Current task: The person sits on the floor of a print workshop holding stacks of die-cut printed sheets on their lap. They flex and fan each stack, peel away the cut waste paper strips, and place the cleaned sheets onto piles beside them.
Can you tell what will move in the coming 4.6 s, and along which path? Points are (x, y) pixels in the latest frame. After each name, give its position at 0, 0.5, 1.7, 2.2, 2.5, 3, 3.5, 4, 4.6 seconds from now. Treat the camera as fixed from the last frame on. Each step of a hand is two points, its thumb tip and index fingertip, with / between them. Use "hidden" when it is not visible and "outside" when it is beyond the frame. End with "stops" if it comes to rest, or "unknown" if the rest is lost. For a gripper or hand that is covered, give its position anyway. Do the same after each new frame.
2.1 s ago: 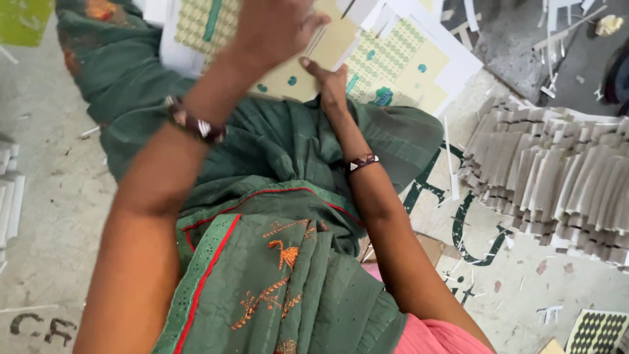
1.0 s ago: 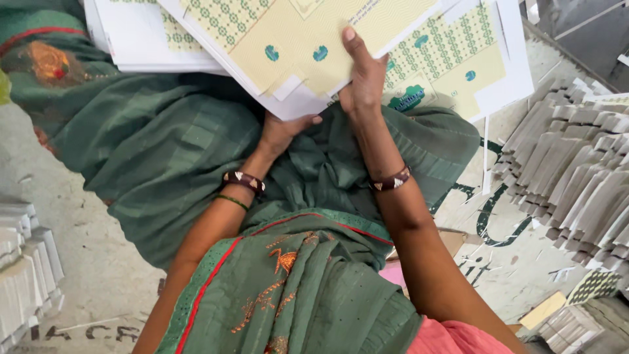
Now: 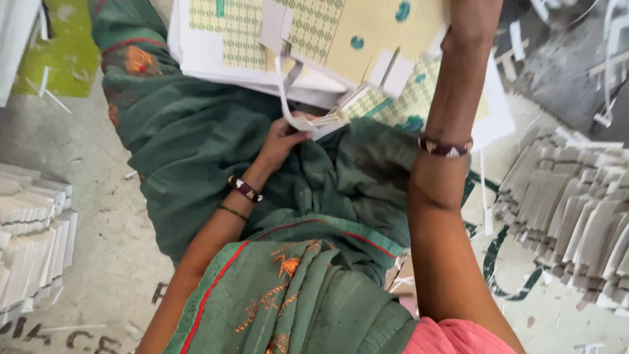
stack of yellow-green die-cut sheets: (364, 29) (388, 56) (352, 106) (359, 126) (365, 166) (372, 188) (379, 171) (360, 140) (378, 115)
bunch of white waste paper strips: hidden hidden (404, 8) (402, 47) (468, 95) (480, 135) (464, 122) (394, 14) (276, 47)
left hand: (311, 137)/(313, 121) (247, 40)/(283, 17) (300, 96)/(276, 49) (329, 96)/(312, 96) (350, 140)/(358, 153) (366, 174)/(354, 171) (361, 188)/(345, 169) (349, 97)/(328, 106) outside
right hand: (425, 3)/outside (410, 110)/(426, 89) (337, 88)/(360, 72) (340, 115)/(376, 104) (363, 177)/(370, 142) (375, 194)/(389, 167) (357, 182)/(370, 161) (342, 152)/(369, 138) (378, 84)/(414, 81)

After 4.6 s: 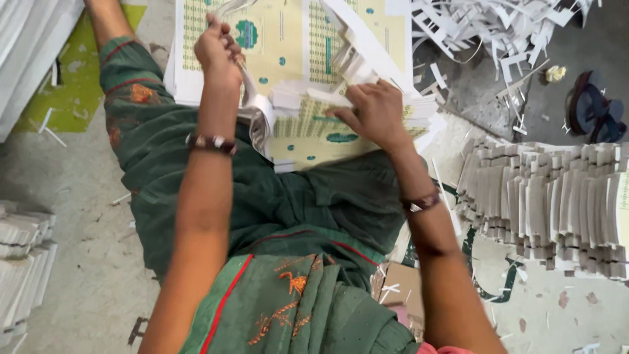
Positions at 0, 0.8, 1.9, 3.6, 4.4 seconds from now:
stack of yellow-green die-cut sheets: (339, 133) (327, 141) (319, 134) hidden (318, 149)
bunch of white waste paper strips: (251, 88) (240, 94) (231, 76) (189, 102) (198, 108)
left hand: (213, 7)/(229, 21) (281, 136)/(239, 99) (259, 93)/(249, 93) (203, 103)/(184, 93) (287, 143)/(286, 134)
right hand: (335, 108)/(363, 103) (320, 99)/(348, 95) (311, 106)/(336, 103) unknown

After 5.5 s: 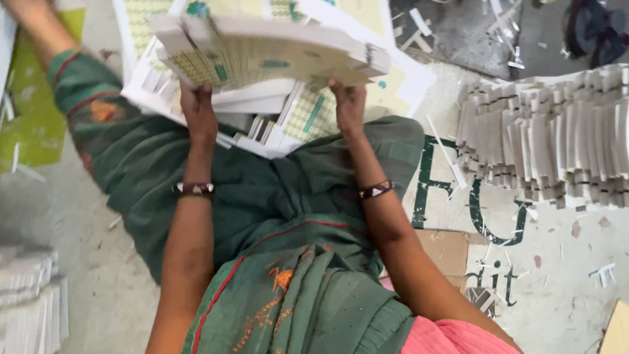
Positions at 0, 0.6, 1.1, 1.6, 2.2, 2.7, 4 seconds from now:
stack of yellow-green die-cut sheets: (275, 57) (319, 57) hidden hidden outside stops
stack of yellow-green die-cut sheets: (369, 98) (369, 98) (369, 98) (369, 98) (322, 77) (249, 103) (232, 125)
left hand: (204, 73)/(188, 52) (246, 63)/(221, 32) (385, 89)/(388, 64) (313, 79)/(294, 59) (324, 79)/(307, 56) (260, 99)/(245, 84) (268, 129)/(240, 67)
right hand: (329, 76)/(329, 75) (378, 121)/(377, 114) unknown

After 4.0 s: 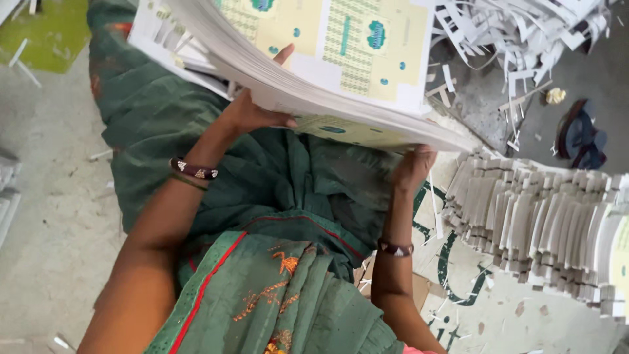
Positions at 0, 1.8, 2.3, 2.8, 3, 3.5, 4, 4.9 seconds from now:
stack of yellow-green die-cut sheets: (329, 113) (370, 107) (373, 125) (383, 126) (375, 130) (362, 123) (342, 120) (247, 126)
bunch of white waste paper strips: hidden (417, 91) (357, 60) (362, 58) (358, 59) (404, 78) (429, 120) (437, 126)
left hand: (295, 127)/(291, 62) (278, 131)/(278, 119) (282, 130)/(285, 82) (350, 131)/(347, 105) (358, 143)/(347, 122) (352, 146)/(339, 130) (317, 98)/(306, 75) (168, 127)/(154, 115)
right hand: (414, 135)/(432, 123) (481, 73)/(448, 51) (380, 115)/(410, 114) (377, 141)/(407, 125) (362, 140)/(383, 123) (394, 122)/(392, 117) (514, 91)/(501, 101) (324, 103)/(330, 62)

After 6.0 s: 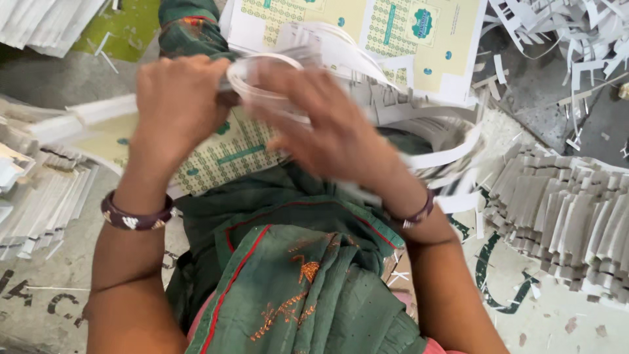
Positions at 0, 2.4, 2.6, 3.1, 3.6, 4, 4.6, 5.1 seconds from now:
stack of yellow-green die-cut sheets: (211, 138) hidden (208, 152) (221, 145) (214, 143) stops
bunch of white waste paper strips: (393, 123) (390, 85) (387, 99) (408, 101) (403, 97) (390, 96) (383, 98) (384, 111)
right hand: (307, 94)/(270, 93) (394, 107)/(401, 92) (417, 92)/(427, 70) (303, 131)/(304, 111) (287, 78)/(281, 84) (306, 65)/(315, 92) (335, 141)/(328, 102) (302, 176)/(294, 149)

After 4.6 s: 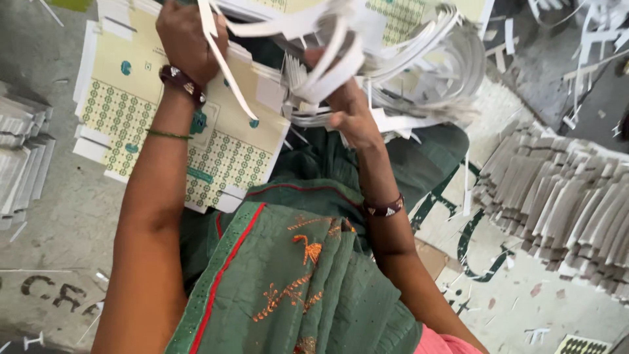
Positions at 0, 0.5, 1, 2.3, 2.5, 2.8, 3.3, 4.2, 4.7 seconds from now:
stack of yellow-green die-cut sheets: (182, 113) (183, 113) (197, 114) (209, 74) (214, 70) (222, 73) (201, 83) (213, 92) (202, 105)
bunch of white waste paper strips: (383, 69) (382, 80) (379, 80) (399, 82) (397, 86) (401, 92) (407, 81) (386, 75) (389, 62)
left hand: (217, 22)/(214, 35) (279, 50)/(266, 66) (294, 75)/(273, 93) (285, 52)/(268, 77) (287, 52)/(271, 76) (293, 50)/(272, 75) (270, 8)/(252, 40) (290, 42)/(283, 61) (267, 51)/(266, 80)
right hand: (326, 117)/(319, 69) (288, 151)/(279, 121) (307, 129)/(304, 97) (280, 106)/(294, 92) (282, 115)/(293, 101) (292, 100)/(297, 90) (351, 68)/(340, 66) (358, 91)/(373, 69) unknown

